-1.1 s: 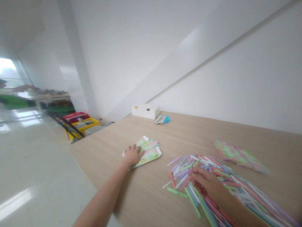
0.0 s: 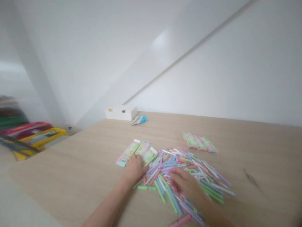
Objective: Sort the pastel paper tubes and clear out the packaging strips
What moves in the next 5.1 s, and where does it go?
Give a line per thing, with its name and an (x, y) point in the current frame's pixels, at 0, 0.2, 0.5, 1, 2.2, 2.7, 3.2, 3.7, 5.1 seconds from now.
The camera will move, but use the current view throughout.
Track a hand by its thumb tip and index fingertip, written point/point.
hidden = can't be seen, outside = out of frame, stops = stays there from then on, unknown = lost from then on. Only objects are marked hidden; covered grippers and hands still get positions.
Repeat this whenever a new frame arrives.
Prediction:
pastel green and pink carton: (147, 158) (148, 157) (145, 158) (171, 158) (170, 167) (171, 169) stops
left hand: (147, 166)/(140, 160) (147, 166)/(140, 161) (147, 166)/(139, 159) (168, 170)/(164, 153) (171, 176)/(170, 159) (171, 179)/(172, 160) (170, 180)/(172, 160) (171, 180)/(172, 159) (168, 177)/(174, 162)
right hand: (169, 174)/(170, 178) (171, 172)/(170, 176) (174, 173)/(173, 175) (187, 160)/(185, 158) (184, 169)/(180, 165) (186, 164)/(183, 169) (183, 166)/(181, 172) (185, 165)/(178, 168) (181, 168)/(178, 165)

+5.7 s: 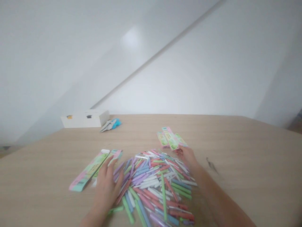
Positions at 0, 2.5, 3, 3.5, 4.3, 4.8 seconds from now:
pastel green and pink carton: (109, 163) (108, 165) (107, 166) (111, 155) (139, 159) (138, 168)
left hand: (122, 171)/(119, 159) (108, 174)/(103, 172) (107, 174)/(99, 171) (108, 165)/(106, 159) (128, 183)/(131, 170) (127, 185)/(129, 165)
right hand: (177, 144)/(176, 145) (172, 146)/(171, 143) (156, 163)/(154, 157) (147, 171)/(144, 167) (141, 180)/(136, 171) (150, 180)/(141, 169)

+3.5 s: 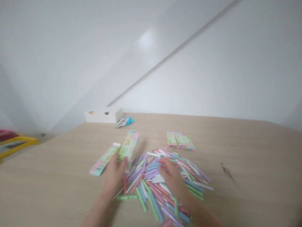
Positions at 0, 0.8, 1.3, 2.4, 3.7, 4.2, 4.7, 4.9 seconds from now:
pastel green and pink carton: (128, 149) (155, 155) (154, 163) (145, 176) stops
left hand: (126, 157)/(123, 152) (144, 174)/(146, 164) (143, 176)/(145, 159) (154, 185)/(150, 164) stops
right hand: (160, 167)/(157, 163) (157, 174)/(151, 165) (164, 175)/(156, 164) (167, 185)/(157, 166) (161, 171)/(155, 174) (160, 171)/(155, 171) (160, 173)/(156, 165) (161, 171)/(157, 164)

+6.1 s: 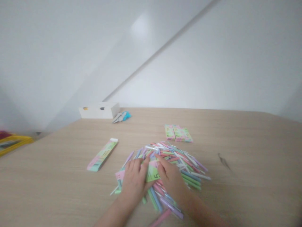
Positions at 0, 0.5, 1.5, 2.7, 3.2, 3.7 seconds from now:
pastel green and pink carton: (142, 173) (141, 173) (139, 171) (186, 131) stops
pastel green and pink carton: (102, 154) (102, 154) (102, 154) (102, 154) (108, 151) (109, 151)
left hand: (154, 178)/(150, 157) (153, 176)/(150, 157) (147, 173)/(148, 156) (112, 154)/(107, 146) (106, 160)/(97, 157) (104, 161)/(98, 159)
right hand: (160, 163)/(153, 155) (160, 166)/(154, 154) (153, 179)/(154, 156) (192, 134)/(189, 136) (192, 135)/(190, 135) (191, 137)/(191, 138)

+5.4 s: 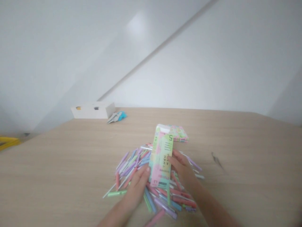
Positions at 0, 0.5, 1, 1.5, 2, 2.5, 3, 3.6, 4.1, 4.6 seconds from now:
pastel green and pink carton: (161, 157) (158, 160) (153, 165) (148, 171) (148, 173) (147, 175) (147, 175) (147, 174) (146, 174) (144, 175)
left hand: (152, 167)/(158, 162) (155, 180)/(148, 153) (149, 176)/(148, 154) (152, 179)/(150, 155) (152, 178)/(153, 158) (155, 182)/(156, 161) (156, 181)/(156, 160) (155, 180)/(154, 158) stops
right hand: (167, 156)/(162, 153) (158, 171)/(155, 168) (167, 156)/(162, 160) (162, 169)/(154, 170) (161, 167)/(157, 172) (160, 161)/(160, 172) (158, 164)/(157, 172) (162, 164)/(155, 165) (160, 165)/(153, 164) (160, 165)/(154, 159)

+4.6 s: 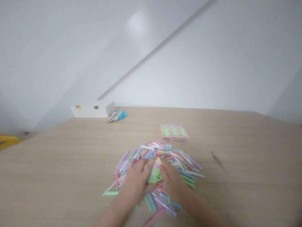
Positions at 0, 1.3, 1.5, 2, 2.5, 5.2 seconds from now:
pastel green and pink carton: (145, 174) (142, 175) (142, 175) (143, 175) (142, 174) (167, 129)
left hand: (154, 179)/(156, 158) (153, 179)/(156, 158) (153, 178)/(157, 159) (153, 177)/(153, 159) (152, 175)/(153, 161) (138, 168)/(145, 153)
right hand: (161, 165)/(155, 158) (158, 172)/(155, 153) (156, 175)/(156, 153) (158, 167)/(156, 152) (157, 167)/(153, 157) unknown

